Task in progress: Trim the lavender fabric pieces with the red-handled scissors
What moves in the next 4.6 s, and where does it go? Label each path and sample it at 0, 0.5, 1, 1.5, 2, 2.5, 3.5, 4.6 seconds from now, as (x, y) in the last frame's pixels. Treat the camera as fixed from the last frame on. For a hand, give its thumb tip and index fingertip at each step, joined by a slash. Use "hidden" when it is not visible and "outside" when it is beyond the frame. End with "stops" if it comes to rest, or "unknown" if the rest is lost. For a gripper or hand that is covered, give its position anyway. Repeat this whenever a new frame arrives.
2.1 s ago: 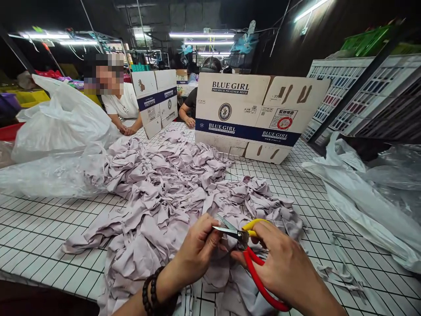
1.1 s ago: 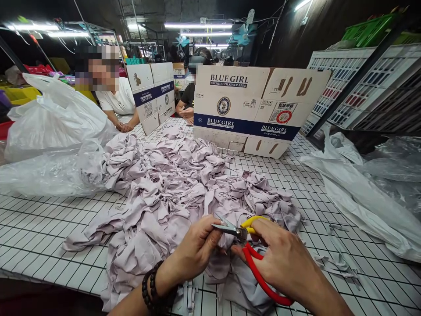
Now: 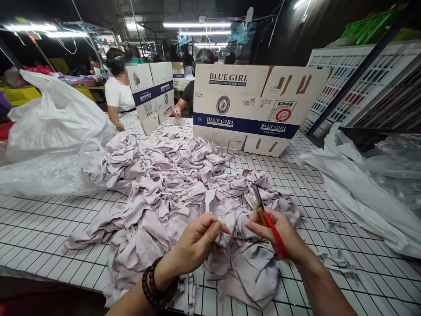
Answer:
red and yellow handled scissors: (264, 215) (256, 204) (256, 240) (255, 261) (246, 255) (226, 227) (229, 236) (243, 228)
lavender fabric piece: (234, 239) (220, 228) (202, 235) (218, 251) (223, 255) (213, 238) (212, 235) (216, 237)
left hand: (223, 224)/(229, 235) (190, 205)/(193, 215) (162, 215)/(164, 219) (237, 254)/(243, 273) (231, 254)/(231, 269) (206, 228)/(213, 244) (209, 231)/(215, 244) (212, 228)/(218, 243)
right hand: (240, 230)/(252, 229) (243, 218)/(251, 214) (242, 249)/(247, 243) (250, 261)/(253, 264) (229, 258)/(236, 249) (210, 230)/(218, 228) (225, 247)/(233, 243) (222, 249)/(224, 226)

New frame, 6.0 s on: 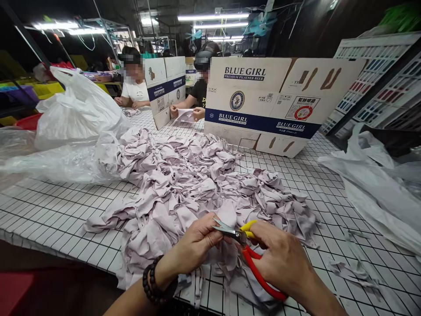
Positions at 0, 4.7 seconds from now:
left hand: (226, 230)/(232, 246) (159, 138)/(156, 139)

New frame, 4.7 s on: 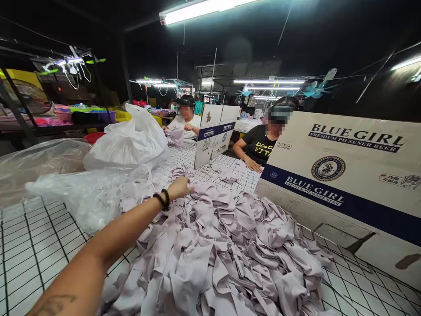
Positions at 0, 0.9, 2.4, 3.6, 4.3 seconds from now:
lavender fabric piece: (199, 190) (243, 200) hidden hidden hidden
left hand: (197, 189)/(192, 187) (250, 149)/(256, 161) unknown

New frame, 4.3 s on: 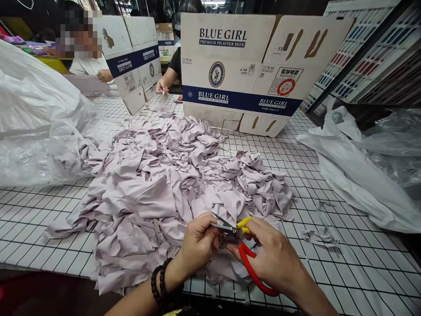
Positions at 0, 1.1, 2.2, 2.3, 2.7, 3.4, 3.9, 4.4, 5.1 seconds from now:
red and yellow handled scissors: (240, 235) (244, 241) (274, 220) (300, 218) (309, 225) (265, 243) (261, 247) (291, 254) (260, 262)
lavender fabric piece: (222, 228) (224, 234) (225, 226) (231, 224) (243, 234) (240, 258) (238, 259) (251, 252) (245, 264)
left hand: (220, 224)/(222, 237) (227, 230)/(224, 243) (213, 240)/(213, 224) (208, 238)/(206, 234) (241, 253)/(229, 247) (254, 279)/(248, 281) (242, 260)/(243, 264) (250, 251)/(249, 261) (244, 248)/(241, 266)
right hand: (231, 243)/(242, 240) (236, 244)/(253, 251) (248, 227)/(256, 222) (270, 227)/(277, 223) (281, 230)/(286, 225) (252, 260)/(253, 244) (239, 259)/(241, 244) (258, 259)/(266, 253) (249, 274)/(266, 271)

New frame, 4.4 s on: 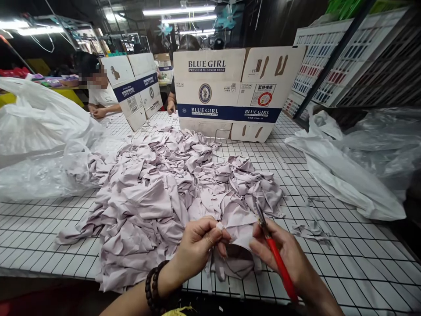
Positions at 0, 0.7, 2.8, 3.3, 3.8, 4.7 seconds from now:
red and yellow handled scissors: (267, 235) (243, 246) (247, 197) (185, 190) (254, 180) (281, 207)
lavender fabric piece: (232, 235) (226, 244) hidden hidden hidden hidden
lavender fabric piece: hidden hidden (176, 196) (166, 190) (208, 202) (231, 219)
left hand: (226, 229)/(229, 241) (225, 231)/(223, 248) (177, 161)/(175, 160) (152, 160)/(152, 170) (205, 213)/(204, 210) (208, 206)/(201, 210)
right hand: (239, 242)/(248, 239) (233, 257)/(248, 254) (232, 199)/(235, 209) (176, 190)/(183, 190) (239, 187)/(244, 183) (265, 217)/(271, 211)

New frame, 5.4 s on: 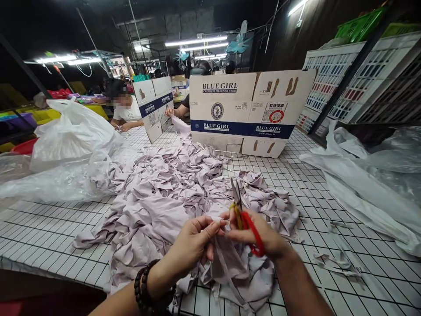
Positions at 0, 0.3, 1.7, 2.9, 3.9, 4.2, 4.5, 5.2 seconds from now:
red and yellow handled scissors: (241, 214) (237, 222) (239, 242) (237, 247) (254, 236) (265, 215) (217, 243) (292, 163)
lavender fabric piece: (225, 248) (223, 241) (217, 246) (216, 241) (218, 242) (199, 239) (193, 218) (224, 200)
left hand: (226, 222)/(225, 236) (217, 226)/(218, 236) (215, 233)/(221, 241) (213, 232)/(217, 244) (207, 227)/(212, 240) (175, 221)/(179, 228) (172, 193)/(177, 198) (174, 166)/(180, 168)
right hand: (221, 228)/(226, 217) (213, 226)/(221, 223) (235, 249)/(242, 244) (227, 251)/(246, 261) (238, 241)/(245, 235) (244, 216)/(252, 217) (212, 237)/(220, 234) (264, 174)/(274, 175)

